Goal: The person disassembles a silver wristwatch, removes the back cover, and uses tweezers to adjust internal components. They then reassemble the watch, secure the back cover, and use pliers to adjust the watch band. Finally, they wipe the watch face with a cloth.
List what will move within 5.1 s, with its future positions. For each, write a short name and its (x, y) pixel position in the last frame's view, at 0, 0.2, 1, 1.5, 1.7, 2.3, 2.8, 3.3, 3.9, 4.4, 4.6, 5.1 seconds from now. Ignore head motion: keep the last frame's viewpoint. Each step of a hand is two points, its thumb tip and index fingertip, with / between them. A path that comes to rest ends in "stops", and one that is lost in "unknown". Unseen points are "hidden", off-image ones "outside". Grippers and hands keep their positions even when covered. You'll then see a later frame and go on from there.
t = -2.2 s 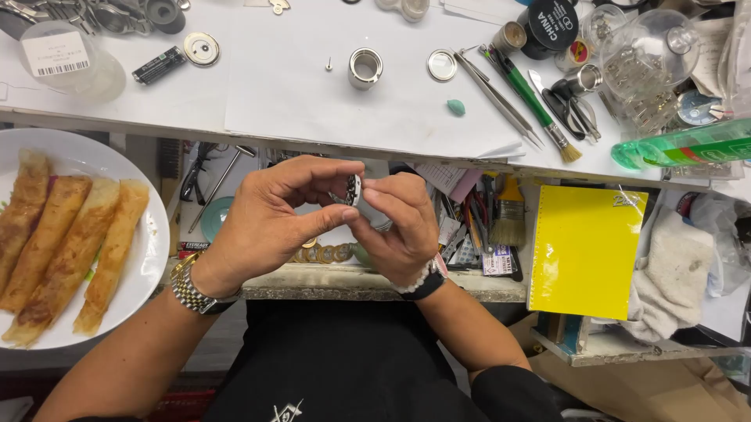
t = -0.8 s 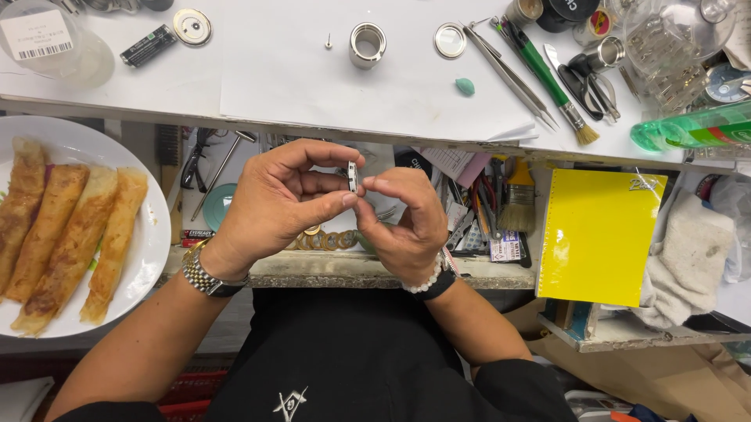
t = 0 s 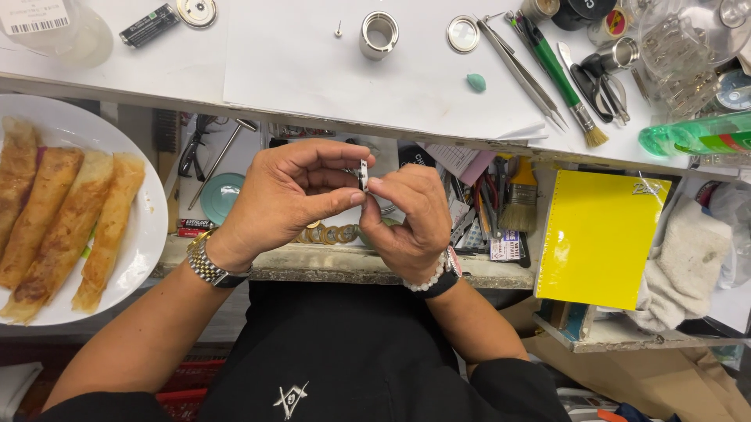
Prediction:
watch movement with black dial: (364, 176) (365, 177) (370, 181) (367, 183) (367, 185) (366, 180) (335, 171) (276, 180) (307, 177) (328, 184) stops
silver watch case with metal bracelet: hidden hidden hidden hidden hidden hidden (361, 199) (343, 166) (347, 184) (328, 185) stops
left hand: (363, 199)/(366, 157) (364, 201)/(369, 158) (368, 204)/(375, 158) (367, 202)/(370, 160) (367, 204)/(370, 163) (366, 194)/(367, 157) (341, 191)/(341, 141) (280, 201)/(285, 164) (303, 201)/(292, 132) (316, 208)/(304, 128) (318, 208)/(307, 126) (315, 181)/(311, 131)
right hand: (371, 188)/(373, 182) (374, 188)/(374, 184) (376, 197)/(377, 192) (375, 194)/(372, 191) (374, 199)/(373, 191) (378, 202)/(376, 189) (381, 190)/(381, 172) (347, 190)/(348, 154) (347, 210)/(350, 156) (333, 210)/(339, 153) (331, 208)/(334, 150) (332, 213)/(338, 156)

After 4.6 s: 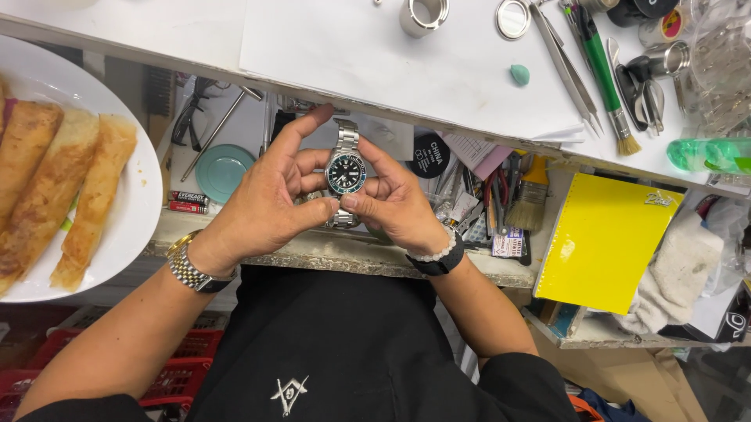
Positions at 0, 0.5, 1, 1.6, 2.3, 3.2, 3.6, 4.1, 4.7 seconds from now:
watch movement with black dial: (346, 173) (346, 176) (346, 182) (356, 191) (372, 207) (329, 172) (302, 163) (309, 168) (345, 177)
silver watch case with metal bracelet: (346, 173) (345, 176) (345, 182) (434, 291) (372, 207) (329, 172) (301, 163) (309, 168) (345, 177)
small watch crown with stem: outside outside outside outside outside outside (380, 83) (380, 173) (373, 188)
left hand: (338, 202)/(331, 109) (336, 172)/(333, 114) (338, 169)/(328, 113) (432, 349)/(471, 372) (329, 238)/(385, 164) (343, 220)/(342, 125) (322, 208)/(303, 111) (332, 197)/(310, 123) (363, 209)/(348, 133)
right hand: (346, 199)/(352, 135) (345, 203)/(353, 140) (345, 209)/(354, 142) (466, 280)/(485, 276) (408, 173)/(412, 157) (403, 88)/(416, 30) outside (382, 180)/(385, 166) (381, 199)/(387, 188)

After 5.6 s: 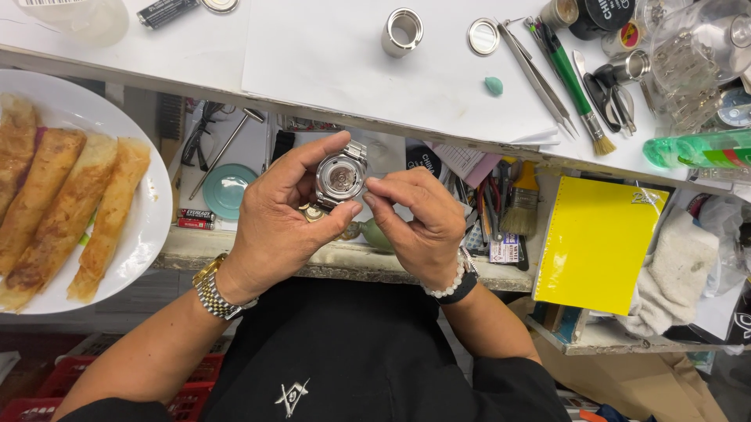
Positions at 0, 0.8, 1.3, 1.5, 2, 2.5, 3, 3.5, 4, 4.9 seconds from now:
watch movement with black dial: (340, 177) (346, 180) (356, 176) (360, 177) (364, 178) (379, 182) (384, 202) (380, 98) (378, 88) (381, 90)
silver watch case with metal bracelet: (340, 177) (345, 180) (355, 176) (360, 177) (364, 178) (378, 183) (384, 202) (380, 98) stops
small watch crown with stem: (365, 188) (367, 192) (381, 189) (386, 191) (392, 191) (400, 197) hidden hidden hidden hidden
steel tweezers: (536, 81) (536, 81) (536, 81) (536, 81) (536, 81) (536, 81) (536, 81) (536, 81) (536, 81) (357, 178)
left hand: (356, 204)/(346, 138) (364, 209)/(352, 140) (377, 214)/(367, 134) (382, 210)/(373, 135) (382, 205)/(384, 136) (387, 208)/(389, 138) (409, 243)/(414, 159) (380, 139)/(395, 68) (395, 123)/(376, 48) (385, 183)/(402, 166)
right hand: (367, 193)/(370, 182) (364, 202)/(375, 186) (381, 200)/(390, 187) (390, 201)/(396, 190) (396, 202)/(399, 188) (401, 197)/(407, 192) (411, 227)/(456, 161) (438, 122)/(451, 97) (495, 78)/(510, 78) (393, 195)/(392, 179)

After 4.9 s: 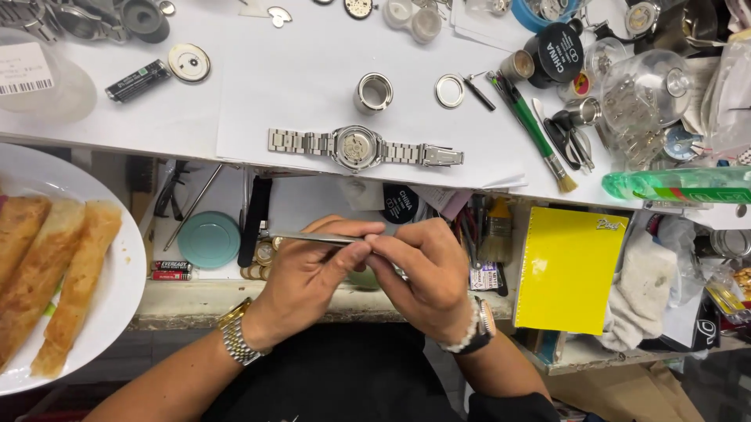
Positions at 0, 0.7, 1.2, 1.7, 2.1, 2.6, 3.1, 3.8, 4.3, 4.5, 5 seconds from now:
steel tweezers: (334, 240) (236, 203) (247, 179) (271, 186) stops
teal cleaning putty lump: hidden hidden (408, 153) (384, 135) (346, 128) (343, 131) (349, 139) (345, 123) (340, 127) (345, 135) (350, 143)
left hand: (363, 244)/(378, 224) (295, 224)/(314, 219) (313, 166)/(298, 143) (321, 167)/(313, 146) (318, 166)/(314, 152) (318, 168)/(311, 151) stops
right hand: (371, 252)/(369, 240) (454, 209)/(437, 226) (415, 161)/(414, 144) (391, 148)/(391, 130) (366, 134)/(353, 120) (362, 135)/(347, 122) (368, 140)/(352, 131) (360, 126)/(357, 113) (354, 133)/(345, 119) (359, 137)/(350, 126) (365, 147)/(354, 135)

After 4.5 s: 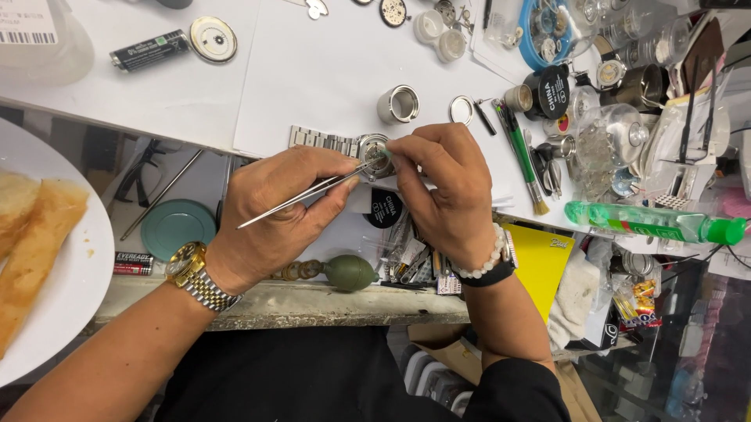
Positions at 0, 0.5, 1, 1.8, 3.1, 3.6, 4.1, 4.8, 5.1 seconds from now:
right hand: (398, 155)/(392, 144) (400, 164)/(393, 152) (398, 160)/(393, 152) (402, 166)/(396, 157) (401, 154)/(399, 150) (407, 143)/(406, 134) (395, 149)/(396, 137) (398, 151)/(395, 144) (393, 149)/(395, 137)

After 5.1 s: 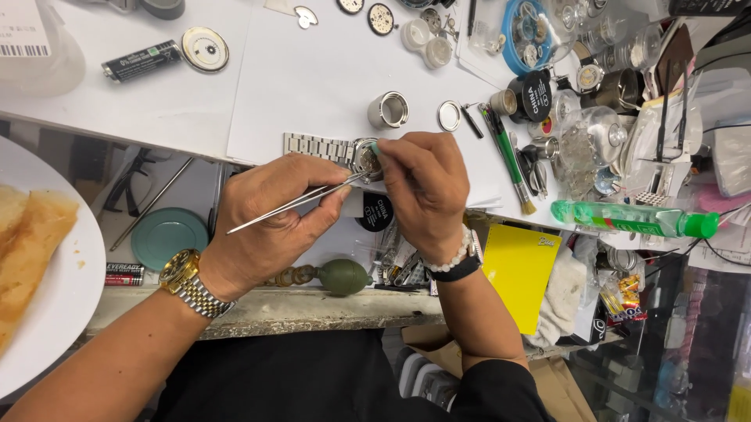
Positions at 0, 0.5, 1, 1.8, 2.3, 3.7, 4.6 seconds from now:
steel tweezers: (296, 203) (295, 203) (279, 201) (276, 204) (282, 201) (321, 98) (301, 103)
teal cleaning putty lump: (374, 148) (380, 156) (456, 151) hidden hidden (476, 162) (476, 162)
round silver watch back cover: (448, 115) (448, 115) (448, 115) (448, 115) (448, 115) (481, 164) (299, 251)
left hand: (343, 189)/(341, 180) (341, 189)/(339, 178) (338, 193)/(331, 172) (335, 184)/(330, 169) (337, 191)/(333, 174) (278, 106)/(284, 76) (296, 269)/(299, 222)
right hand: (385, 153)/(386, 141) (389, 159)/(390, 152) (466, 157)/(464, 152) (384, 166)/(380, 161) (384, 169)/(378, 160) (469, 170)/(525, 135) (333, 213)/(332, 204)

